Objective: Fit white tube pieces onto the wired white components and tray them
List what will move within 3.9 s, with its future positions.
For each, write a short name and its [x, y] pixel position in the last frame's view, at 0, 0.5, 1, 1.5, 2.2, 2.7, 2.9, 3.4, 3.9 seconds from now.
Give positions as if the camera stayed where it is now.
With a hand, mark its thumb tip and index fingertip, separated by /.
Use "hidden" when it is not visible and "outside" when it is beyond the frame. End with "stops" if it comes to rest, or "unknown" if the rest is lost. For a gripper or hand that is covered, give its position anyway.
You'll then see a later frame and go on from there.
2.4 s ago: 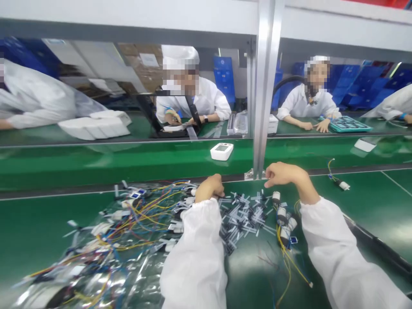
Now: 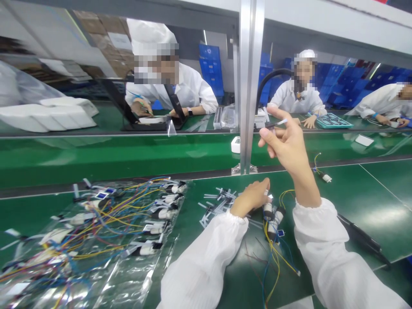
black connector with white tubes: [276, 127] [282, 122] [276, 135] [278, 135] [258, 171] [265, 156] [271, 153] [291, 143] [300, 147]
wired white and black pump: [268, 197] [252, 165] [258, 171] [260, 171] [246, 158] [231, 154] [230, 152] [208, 152] [259, 167]
wired white and black pump: [268, 212] [261, 185] [262, 190] [267, 193] [251, 178] [257, 160] [261, 157] [281, 145] [287, 146]
wired white and black pump: hidden hidden hidden hidden hidden hidden hidden [252, 185] [265, 192]
left hand: [269, 202]/[269, 191] [260, 173]/[259, 166] [268, 179]/[264, 171] [270, 179]/[265, 172] [257, 159]/[250, 156] [233, 130]/[227, 141] [231, 128]/[225, 141] [221, 130]/[212, 140] [273, 168]/[272, 163]
right hand: [258, 127]/[266, 110] [269, 124]/[269, 120] [266, 140]/[271, 137] [267, 136]/[269, 141] [249, 177]/[252, 181] [255, 158]/[258, 164] [258, 155]/[262, 161] [281, 144]/[277, 149] [283, 148]/[274, 148]

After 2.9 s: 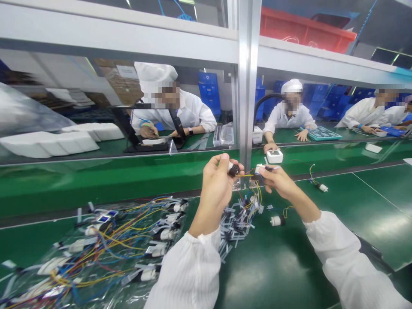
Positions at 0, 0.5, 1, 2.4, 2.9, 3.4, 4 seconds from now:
black connector with white tubes: [268, 167] [285, 158] [292, 161] [315, 146] [323, 151] [326, 151] [319, 153]
wired white and black pump: [232, 169] [220, 169] [259, 180] hidden hidden hidden hidden
wired white and black pump: [259, 172] [275, 161] [279, 163] [308, 144] [313, 147] [319, 147] [315, 150]
wired white and black pump: hidden [253, 198] [266, 205] [261, 227] stops
left hand: [233, 148]/[227, 159] [226, 152]/[217, 160] [271, 181]/[270, 176] [277, 202]/[273, 216] [287, 209]/[280, 212] [276, 192]/[274, 205] [278, 194]/[281, 199]
right hand: [256, 170]/[261, 175] [276, 159]/[273, 163] [278, 163]/[270, 163] [310, 138]/[300, 143] [310, 140]/[304, 148] [313, 140]/[307, 147] [306, 143]/[302, 153]

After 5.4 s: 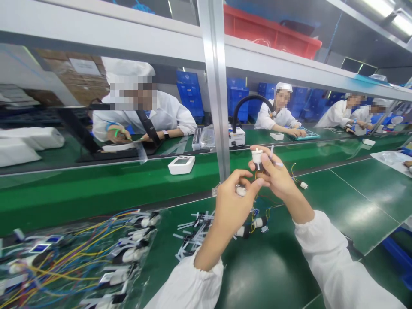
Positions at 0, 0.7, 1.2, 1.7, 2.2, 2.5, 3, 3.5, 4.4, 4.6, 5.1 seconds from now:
black connector with white tubes: [272, 158] [265, 166] [263, 169] [268, 164] [247, 193] [240, 196] [243, 192] [242, 195] [280, 169] [276, 172] [271, 184]
wired white and black pump: [241, 191] [227, 188] [228, 189] [212, 192] [198, 194] [194, 190] [190, 189] [189, 189] [250, 214] [245, 233] [245, 233]
wired white and black pump: [258, 160] [249, 165] [245, 168] [219, 158] [199, 162] [193, 165] [186, 166] [185, 166] [245, 195] [261, 202] [252, 210]
left hand: [260, 179]/[255, 179] [251, 176]/[245, 183] [256, 177]/[254, 183] [233, 165]/[229, 181] [206, 159]/[215, 166] [197, 161]/[208, 165] [190, 163]/[202, 165] [188, 162]/[202, 164] [264, 192]/[255, 206] [252, 177]/[253, 182] [243, 174]/[243, 185]
right hand: [260, 153]/[251, 150] [251, 161]/[242, 158] [249, 166]/[238, 162] [253, 159]/[247, 160] [240, 199]/[241, 204] [234, 207]/[236, 202] [235, 199]/[232, 201] [233, 206]/[231, 201] [258, 168]/[267, 173] [258, 170]/[264, 175] [248, 188]/[257, 189]

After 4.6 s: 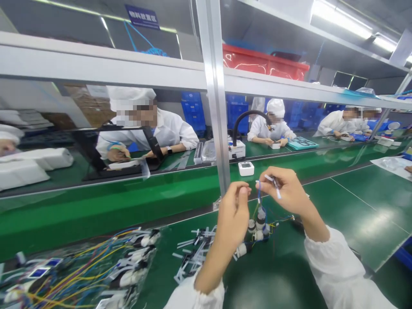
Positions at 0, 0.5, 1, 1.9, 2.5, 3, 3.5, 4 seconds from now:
black connector with white tubes: [275, 184] [270, 196] [265, 206] [290, 185] [311, 160] [320, 163] [285, 179] [282, 170]
wired white and black pump: [261, 215] [252, 223] [250, 228] [266, 218] [255, 204] [266, 211] [259, 225] [264, 203]
left hand: [252, 190]/[254, 194] [243, 187]/[243, 198] [244, 186]/[243, 195] [267, 202]/[263, 201] [258, 194]/[252, 196] [264, 210]/[262, 209] [263, 206]/[259, 218] [239, 193]/[238, 203]
right hand: [257, 182]/[264, 187] [248, 201]/[257, 201] [246, 218]/[251, 214] [270, 177]/[273, 181] [290, 154]/[294, 160] [294, 154]/[297, 159] [265, 177]/[271, 182] [270, 172]/[273, 176]

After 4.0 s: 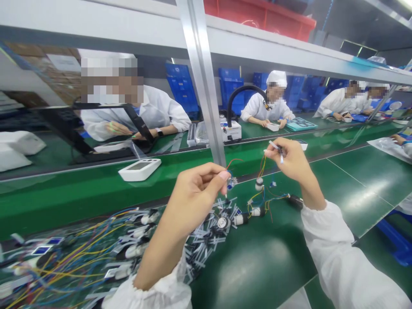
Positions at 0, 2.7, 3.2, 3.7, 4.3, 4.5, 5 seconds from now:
black connector with white tubes: [279, 150] [246, 141] [238, 136] [232, 137] [233, 144] [230, 148] [234, 154]
wired white and black pump: [223, 224] hidden [203, 163] [216, 163] [212, 164] stops
wired white and black pump: [259, 184] [243, 250] stops
right hand: [266, 152]/[269, 156] [240, 141]/[242, 147] [235, 136]/[236, 140] [229, 144]/[230, 136] [225, 152]/[221, 144] [224, 154]/[212, 144] [214, 156]/[216, 160]

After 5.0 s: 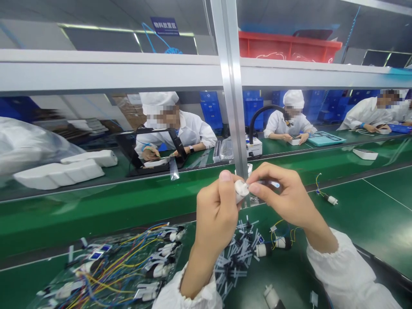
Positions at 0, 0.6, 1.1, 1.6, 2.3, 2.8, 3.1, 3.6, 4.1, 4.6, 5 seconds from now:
black connector with white tubes: [265, 184] [264, 183] [267, 184] [257, 193] [255, 189] [263, 175] [265, 173] [275, 167] [270, 171] stops
wired white and black pump: [240, 190] [236, 192] [245, 192] [237, 197] [242, 194] [245, 193] [253, 198] [273, 186] [269, 198] [266, 196] [269, 196]
left hand: [231, 170]/[244, 199] [227, 170]/[240, 200] [235, 172]/[241, 204] [232, 175]/[224, 207] [239, 181]/[229, 207] [249, 173]/[242, 199] [261, 179]/[255, 202] [241, 193]/[244, 176] [243, 171]/[236, 172] [237, 173]/[234, 166] [240, 169]/[232, 169]
right hand: [246, 186]/[247, 189] [241, 187]/[245, 188] [249, 183]/[250, 192] [247, 188]/[241, 200] [241, 196]/[241, 200] [261, 171]/[269, 165] [264, 166]/[269, 161] [275, 156]/[279, 156] [268, 162]/[272, 157] [264, 161]/[267, 157] [265, 160]/[267, 159]

